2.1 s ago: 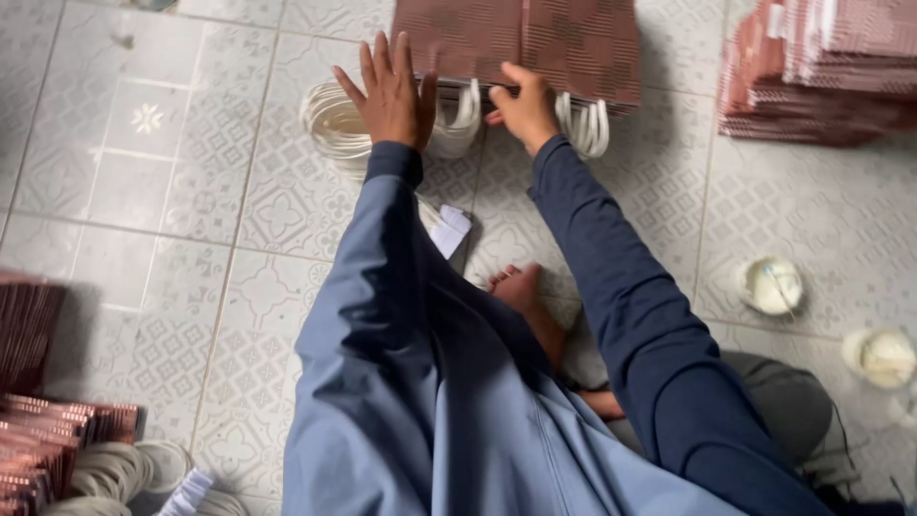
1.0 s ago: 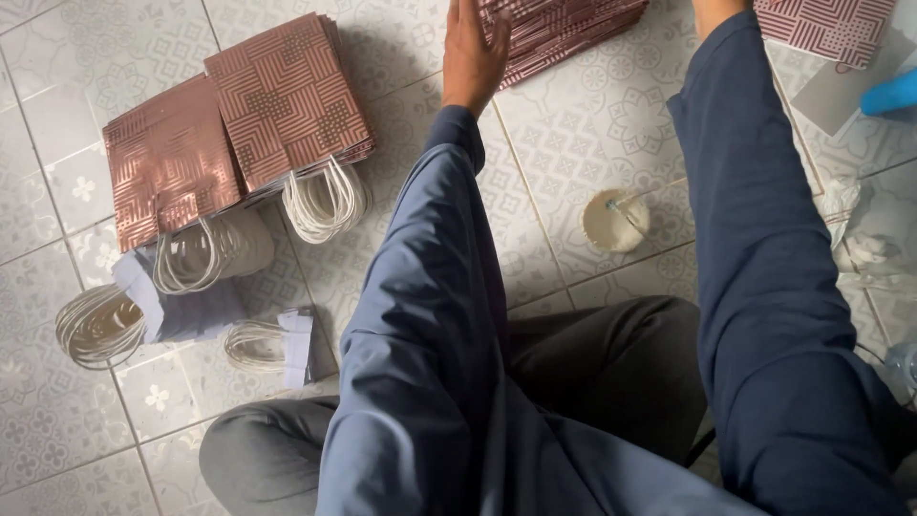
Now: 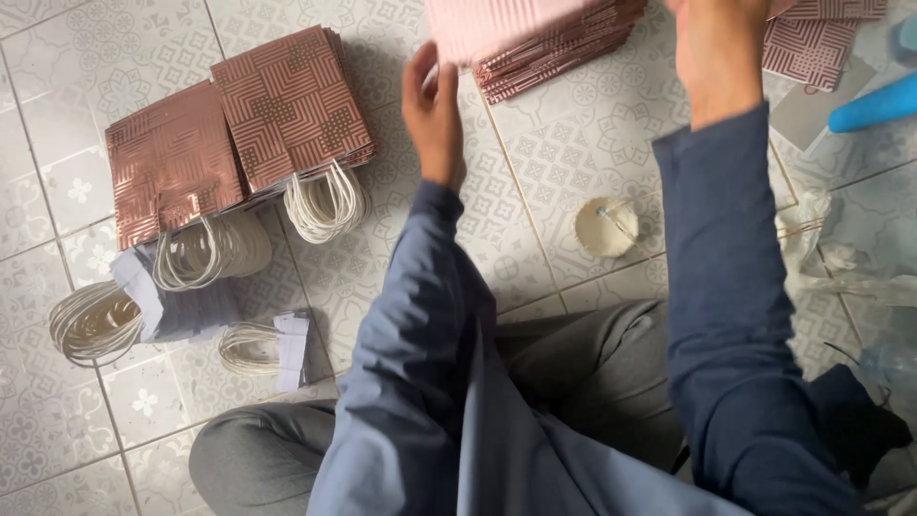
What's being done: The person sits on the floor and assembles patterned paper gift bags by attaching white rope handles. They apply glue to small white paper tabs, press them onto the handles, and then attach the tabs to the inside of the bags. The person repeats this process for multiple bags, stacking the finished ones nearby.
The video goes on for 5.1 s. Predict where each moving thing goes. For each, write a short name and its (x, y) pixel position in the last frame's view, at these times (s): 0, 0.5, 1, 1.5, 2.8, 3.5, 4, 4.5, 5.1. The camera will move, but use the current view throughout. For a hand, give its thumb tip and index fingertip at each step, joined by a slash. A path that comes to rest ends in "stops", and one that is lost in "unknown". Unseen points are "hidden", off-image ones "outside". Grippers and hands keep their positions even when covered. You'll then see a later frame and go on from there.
small stack of folded patterned paper bags: (537, 20) (558, 156) (554, 133) (554, 129) (559, 151) stops
copper patterned paper bag: hidden hidden hidden hidden (555, 123) (473, 265) (426, 274) (415, 281) (416, 279)
left hand: (452, 66)/(434, 46) (489, 216)/(472, 203) (514, 198)/(497, 177) (519, 197)/(492, 172) (519, 196)/(485, 176) (402, 322)/(363, 292) (383, 339)/(369, 315) (321, 363)/(299, 351) (311, 364)/(295, 360)

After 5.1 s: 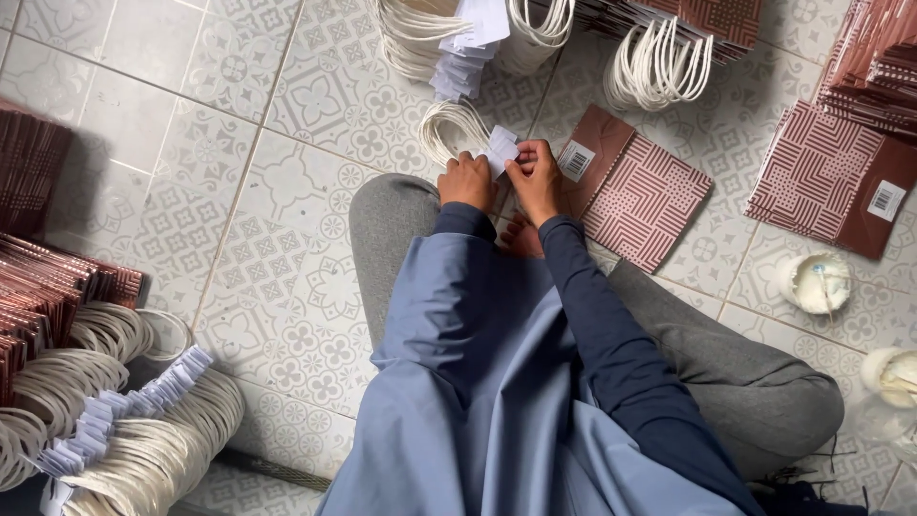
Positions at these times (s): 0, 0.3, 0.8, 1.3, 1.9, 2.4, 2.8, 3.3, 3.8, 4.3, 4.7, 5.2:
white rope handle with paper tab: (490, 148) (493, 150) (524, 151) (552, 152) (696, 246) (753, 284) (766, 278) (765, 247) (724, 266) (732, 272) (728, 266) (717, 260)
white rope handle with paper tab: hidden hidden hidden hidden hidden hidden (765, 297) (770, 303) (751, 289) (760, 293) (754, 289) (738, 289)
thin glue brush: (825, 291) (825, 291) (825, 291) (825, 291) (825, 291) (825, 291) (825, 291) (825, 291) (825, 291) (848, 294) (872, 300) (774, 288)
left hand: (494, 186)/(481, 171) (493, 182)/(478, 167) (518, 175)/(508, 161) (554, 183)/(552, 185) (670, 274)/(668, 267) (729, 308)/(716, 298) (738, 289)/(734, 282) (731, 262)/(740, 246) (707, 276)/(717, 275) (719, 281)/(724, 281) (716, 276)/(725, 273) (705, 270)/(714, 265)
right hand: (509, 162)/(521, 147) (514, 156)/(524, 149) (565, 154)/(577, 150) (601, 156)/(615, 155) (745, 260)/(751, 248) (805, 292)/(814, 283) (827, 290)/(833, 285) (793, 308)/(797, 302) (840, 323)/(862, 316) (876, 302)/(879, 292) (896, 312)/(902, 301) (824, 292)/(820, 287)

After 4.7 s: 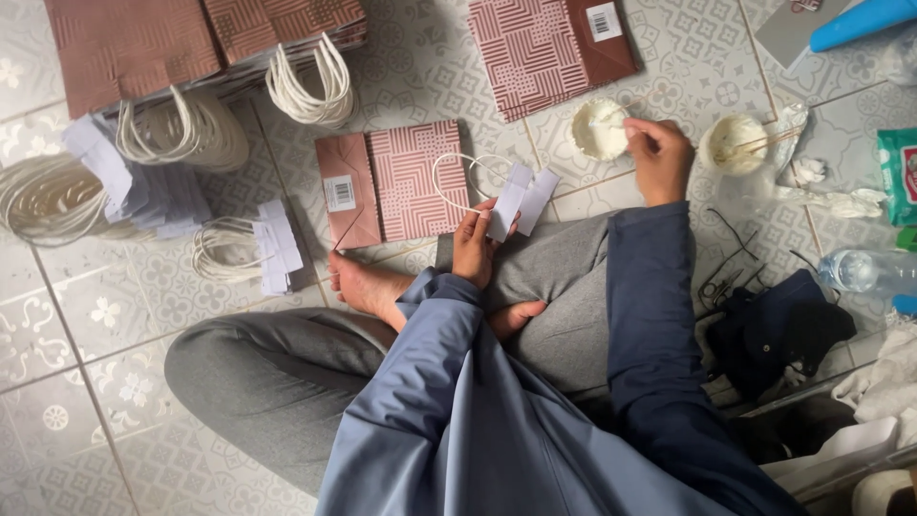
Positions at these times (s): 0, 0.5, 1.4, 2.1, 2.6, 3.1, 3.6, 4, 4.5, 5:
white rope handle with paper tab: (490, 195) (485, 193) (480, 192) (474, 192) stops
thin glue brush: (622, 129) (528, 188) (529, 170) (524, 171) (518, 206) (514, 217) (514, 224) (522, 177) (527, 166) (556, 183)
left hand: (486, 211)/(496, 201) (482, 209)/(490, 197) (479, 210)/(487, 198) (471, 209)/(481, 196) stops
right hand: (629, 132)/(625, 121) (541, 174)/(539, 170) (534, 171)/(527, 169) (539, 170)/(536, 165) (529, 193)/(523, 189) (533, 209)/(528, 213) (538, 216)/(537, 224) (548, 182)/(544, 181) (553, 171)/(550, 171) (565, 185)/(558, 179)

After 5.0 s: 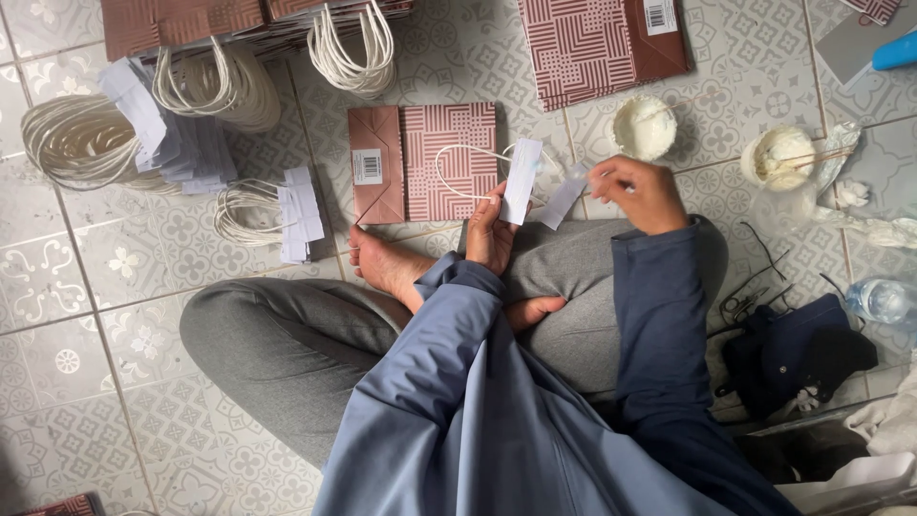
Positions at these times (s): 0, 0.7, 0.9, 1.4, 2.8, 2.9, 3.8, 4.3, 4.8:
white rope handle with paper tab: (500, 176) (501, 176) (502, 176) (511, 179) (521, 182) (512, 182) (503, 186) stops
thin glue brush: (595, 178) (656, 134) (658, 130) (665, 142) stops
left hand: (496, 194)/(506, 181) (498, 196)/(508, 182) (498, 196)/(508, 182) (504, 199)/(517, 186) (457, 170)/(442, 146) (453, 171)/(442, 148) (480, 179)/(458, 151) stops
right hand: (601, 181)/(595, 174) (668, 143)/(672, 139) (674, 133)/(681, 135) (678, 129)/(680, 115) (533, 158)/(528, 154) (522, 163)/(517, 160) (501, 144)/(493, 142) stops

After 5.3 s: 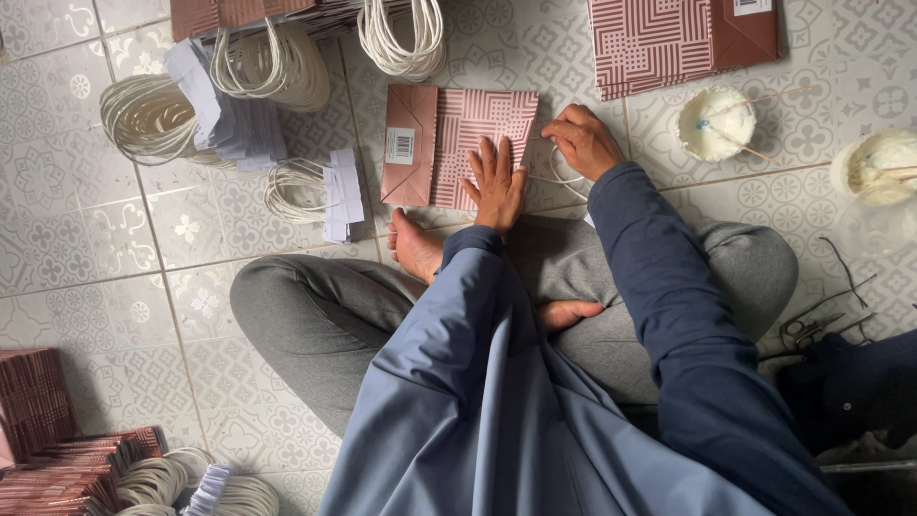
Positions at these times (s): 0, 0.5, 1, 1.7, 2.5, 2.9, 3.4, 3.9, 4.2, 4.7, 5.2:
white rope handle with paper tab: (549, 178) (549, 177) (550, 176) (552, 177) (553, 178) (554, 179) (555, 179) (556, 173) (558, 158) stops
white rope handle with paper tab: (580, 202) (580, 202) (580, 202) (580, 202) (580, 202) (580, 202) (580, 202) (580, 202) (580, 202) (580, 202) (625, 67)
left hand: (525, 169)/(504, 138) (526, 170)/(504, 138) (527, 171)/(504, 139) (529, 175)/(504, 139) (532, 179)/(506, 140) (535, 179)/(510, 138) (541, 167)/(518, 139) (524, 151)/(527, 115) stops
right hand: (550, 134)/(546, 135) (551, 134)/(545, 136) (552, 133)/(545, 137) (552, 132)/(543, 136) (553, 132)/(542, 136) (553, 133)/(543, 135) (551, 133)/(543, 136) (551, 135)/(541, 132) (570, 137)/(562, 118) (603, 167)/(587, 128) (664, 61)/(686, 19)

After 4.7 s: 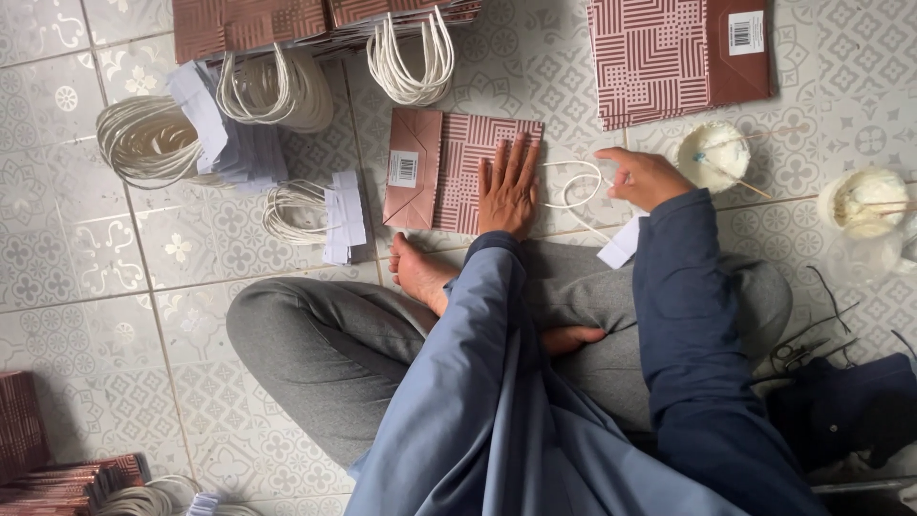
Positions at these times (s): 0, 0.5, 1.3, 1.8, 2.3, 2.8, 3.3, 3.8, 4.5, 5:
white rope handle with paper tab: (606, 229) (646, 110) (644, 98) (644, 98) (641, 100) (550, 188) (521, 247) (521, 246) (516, 244) (498, 234)
thin glue brush: (732, 176) (732, 176) (732, 176) (732, 176) (732, 176) (732, 176) (730, 171) (722, 159) (711, 165) (524, 228)
left hand: (535, 179)/(537, 142) (534, 182)/(534, 141) (540, 177)/(527, 142) (417, 223)/(407, 188) (475, 235)/(421, 219) (529, 242)/(511, 209) (512, 231)/(530, 227) (514, 234)/(540, 220) (522, 237)/(541, 221) (511, 224)/(520, 219)
right hand: (611, 196)/(595, 157) (676, 99)/(699, 62) (524, 125)/(526, 114) (513, 209)/(513, 207) (635, 122)/(634, 108) (558, 186)/(559, 177) (751, 179)/(771, 171) (734, 164)/(732, 151) (733, 166)/(726, 157) (543, 228)/(539, 226)

